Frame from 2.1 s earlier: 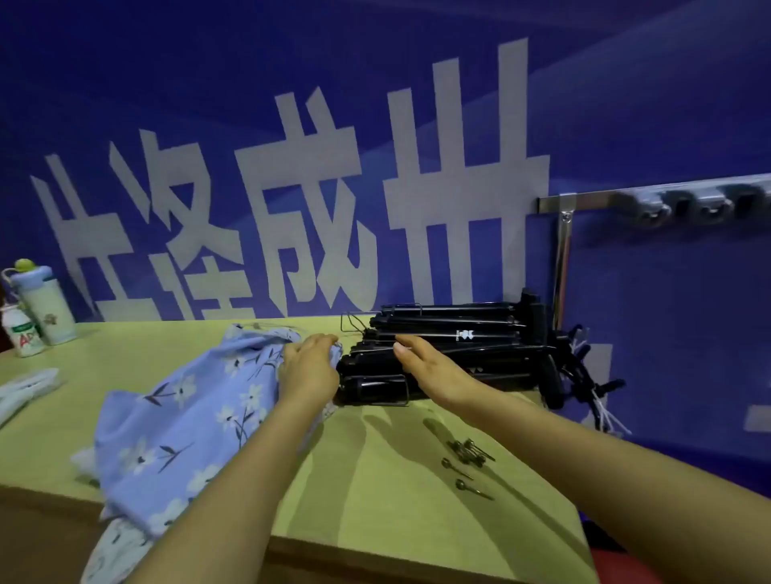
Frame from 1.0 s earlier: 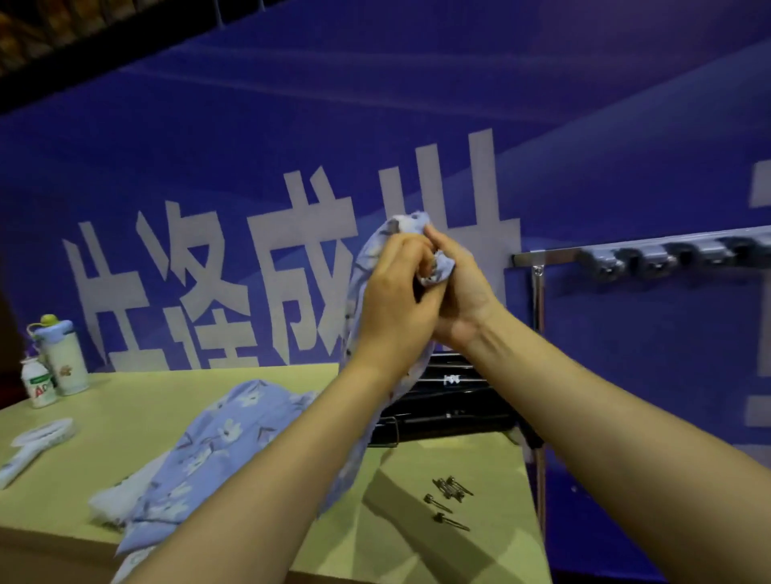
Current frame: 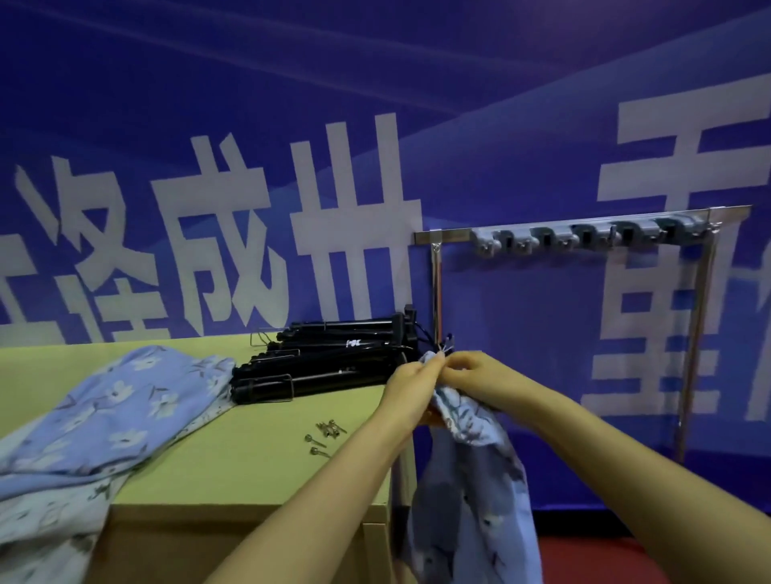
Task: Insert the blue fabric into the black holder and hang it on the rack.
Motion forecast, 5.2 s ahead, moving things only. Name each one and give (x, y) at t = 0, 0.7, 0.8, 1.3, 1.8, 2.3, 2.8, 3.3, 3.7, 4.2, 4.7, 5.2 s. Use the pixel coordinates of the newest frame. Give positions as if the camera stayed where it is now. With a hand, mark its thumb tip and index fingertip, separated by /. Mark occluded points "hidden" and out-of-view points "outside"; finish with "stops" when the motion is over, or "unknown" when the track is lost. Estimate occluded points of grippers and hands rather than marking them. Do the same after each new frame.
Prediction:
blue floral drawstring bag: (472, 494) outside outside outside outside outside outside (272, 583) (273, 557) (267, 568) outside outside
black hand air pump: (325, 365) (325, 365) (325, 365) (325, 365) (325, 365) (325, 365) (325, 365) (325, 365) (324, 365) (322, 355) (315, 347) (320, 381)
left hand: (440, 353)/(453, 377) (358, 425)/(352, 467) (346, 452)/(334, 497) (275, 453)/(251, 498) (263, 450)/(258, 486) (278, 440)/(284, 475) (244, 446)/(226, 493) (234, 421)/(223, 444) (242, 411)/(235, 432) (244, 412)/(236, 429) (257, 429)/(264, 431) (284, 392)/(293, 425)
right hand: (426, 371)/(429, 386) (485, 462)/(513, 481) (489, 493)/(504, 514) (349, 439)/(356, 440) (321, 446)/(329, 447) (311, 463)/(312, 477) (272, 527)/(280, 535) (327, 374)/(329, 356) (340, 363)/(347, 344) (337, 357)/(345, 337) (350, 359)/(352, 340) (382, 386)/(360, 357)

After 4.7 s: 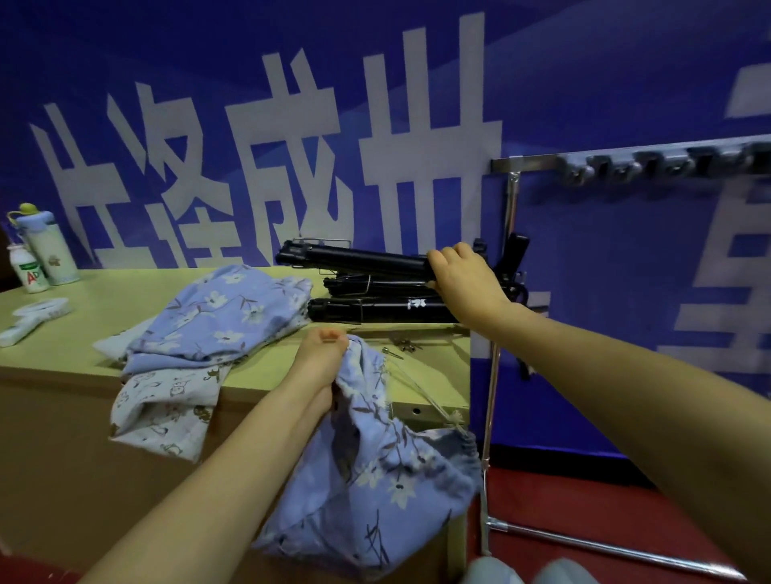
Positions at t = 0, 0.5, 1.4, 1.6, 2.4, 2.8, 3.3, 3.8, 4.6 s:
blue floral drawstring bag: (367, 470) (401, 477) (400, 467) (399, 482) (381, 474) (374, 503) (490, 479) (579, 423) (616, 301)
black hand air pump: (398, 264) (406, 292) (419, 308) (451, 288) (442, 284) (391, 352) (467, 349) (548, 340) (586, 304)
left hand: (343, 336)/(351, 337) (374, 299)/(382, 330) (349, 289)/(371, 320) (287, 319)/(350, 342) (376, 289)/(401, 309) (427, 309)/(420, 317) (496, 276)/(490, 287) (591, 306)/(571, 301) (544, 269)/(569, 271)
right hand: (431, 279)/(433, 260) (467, 303)/(447, 272) (442, 283)/(426, 295) (473, 257)/(466, 269) (410, 298)/(414, 293) (367, 385)/(395, 327) (491, 341)/(490, 351) (638, 235)/(616, 233) (596, 180)/(578, 179)

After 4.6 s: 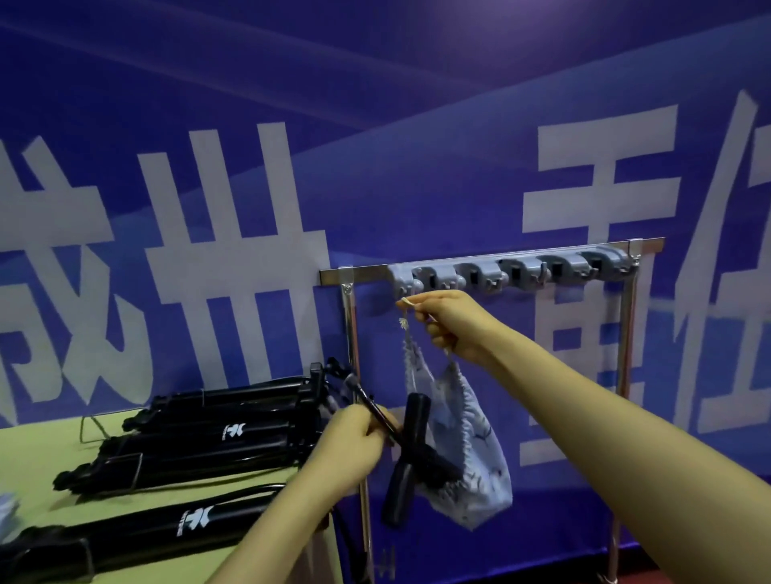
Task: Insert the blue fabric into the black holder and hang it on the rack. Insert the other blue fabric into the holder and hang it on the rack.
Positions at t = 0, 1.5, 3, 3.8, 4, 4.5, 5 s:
blue floral drawstring bag: (464, 446) (415, 426) (431, 428) stops
blue floral drawstring bag: (6, 512) (6, 512) (6, 512) hidden outside outside outside
black hand air pump: (431, 464) (387, 426) (406, 424) stops
left hand: (372, 433)/(403, 431) (393, 325)/(396, 322) outside outside unknown
right hand: (418, 310)/(399, 309) (419, 305)/(418, 308) (13, 530)/outside outside outside outside outside

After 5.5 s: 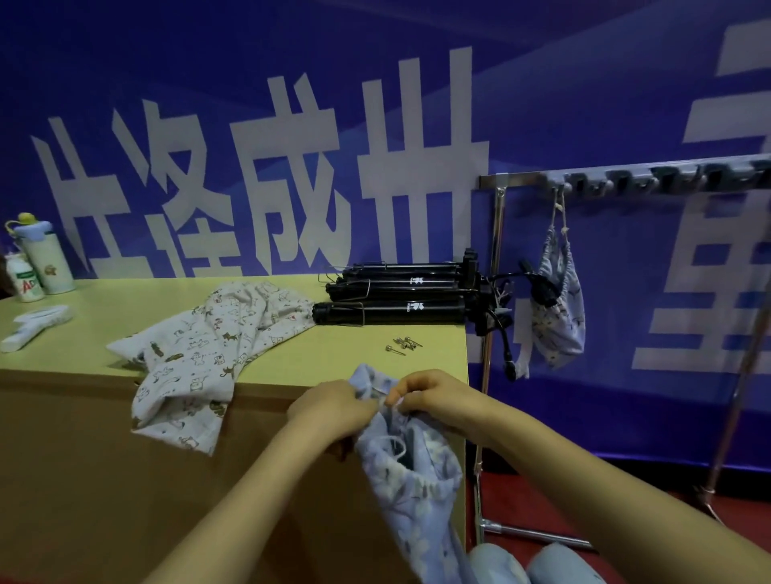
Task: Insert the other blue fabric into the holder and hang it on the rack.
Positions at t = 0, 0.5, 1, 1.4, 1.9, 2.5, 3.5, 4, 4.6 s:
blue floral drawstring bag: (412, 476) (423, 463) (420, 448) (413, 441) (411, 454) (402, 447) (403, 447) (403, 441) (411, 442)
black hand air pump: (400, 313) (400, 313) (400, 313) (400, 313) (400, 313) (400, 313) (396, 314) (402, 295) (395, 329)
metal inflation needle: (394, 350) (394, 350) (391, 342) (389, 336) (386, 327) hidden hidden hidden hidden
left hand: (375, 397)/(353, 429) (343, 384)/(387, 386) (375, 367)/(393, 353) (370, 367)/(388, 355) (368, 366)/(383, 357) (361, 359)/(379, 350) (364, 357)/(382, 351) (367, 313)/(386, 341) (389, 313)/(388, 337)
right hand: (397, 406)/(387, 410) (437, 358)/(429, 376) (393, 334)/(398, 336) (378, 341)/(387, 341) (379, 322)/(381, 328) (420, 312)/(413, 319) (410, 318)/(420, 300) (426, 315)/(431, 283) (430, 339)/(427, 313)

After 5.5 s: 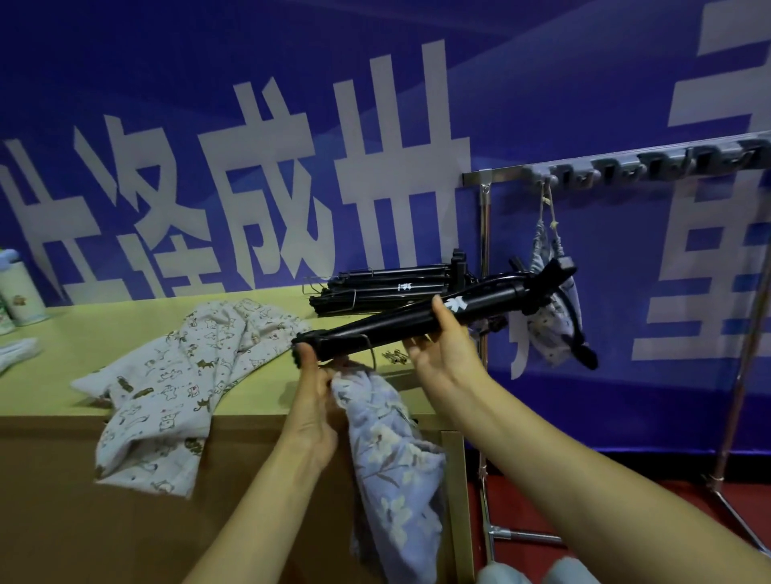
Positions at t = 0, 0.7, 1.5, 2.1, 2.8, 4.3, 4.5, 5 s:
blue floral drawstring bag: (392, 476) (317, 524) (341, 520) (341, 513) (345, 503) (397, 497) (422, 502) (426, 456)
black hand air pump: (422, 317) (418, 323) (395, 331) (360, 315) (332, 312) (380, 347) (374, 356) (367, 392)
left hand: (312, 337)/(365, 360) (327, 342)/(339, 384) (368, 328)/(374, 371) (362, 350)/(352, 331) (340, 338)/(332, 325) (333, 368)/(347, 344) (346, 360)/(358, 348) (344, 344)/(356, 342)
right hand: (427, 299)/(426, 302) (418, 295)/(423, 280) (361, 340)/(376, 319) (381, 376)/(376, 383) (381, 455)/(382, 441) (425, 347)/(432, 357) (422, 355)/(430, 374) (445, 340)/(451, 347)

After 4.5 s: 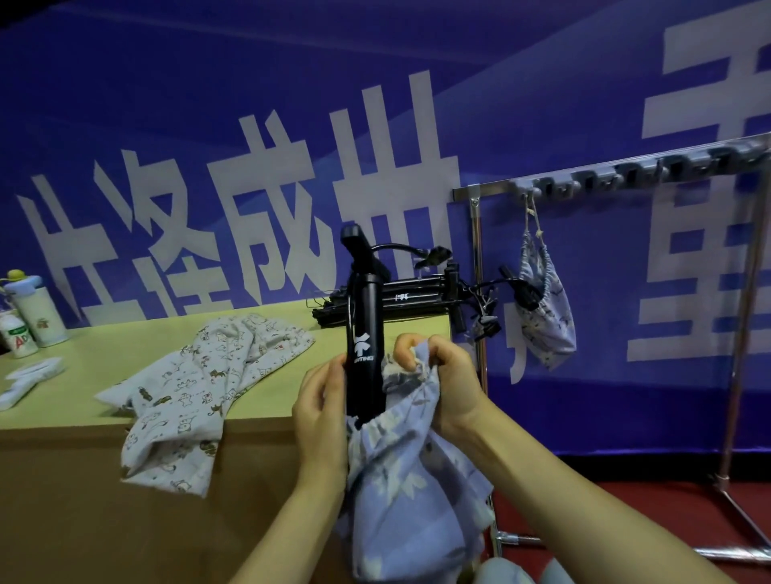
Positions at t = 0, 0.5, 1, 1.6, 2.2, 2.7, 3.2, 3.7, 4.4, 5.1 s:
blue floral drawstring bag: (410, 482) (413, 442) (424, 444) (433, 464) (495, 451) (561, 441) (633, 364) (634, 292) (583, 279) (578, 287)
black hand air pump: (365, 355) (360, 388) (378, 366) (398, 355) (495, 366) (546, 376) (574, 329) (589, 277) (556, 263) (564, 266)
left hand: (341, 360)/(353, 350) (338, 345)/(351, 345) (375, 370)/(359, 337) (417, 366)/(390, 331) (472, 369)/(455, 336) (533, 314)/(513, 311) (599, 248)/(611, 258) (589, 201)/(598, 208) (555, 195)/(562, 201) (552, 209)/(557, 213)
right hand: (407, 352)/(412, 368) (430, 340)/(433, 346) (446, 325)/(434, 328) (464, 345)/(443, 329) (506, 308)/(507, 315) (544, 274)/(543, 279) (619, 224)/(619, 231) (613, 185)/(613, 188) (571, 181)/(572, 186) (573, 202)/(574, 198)

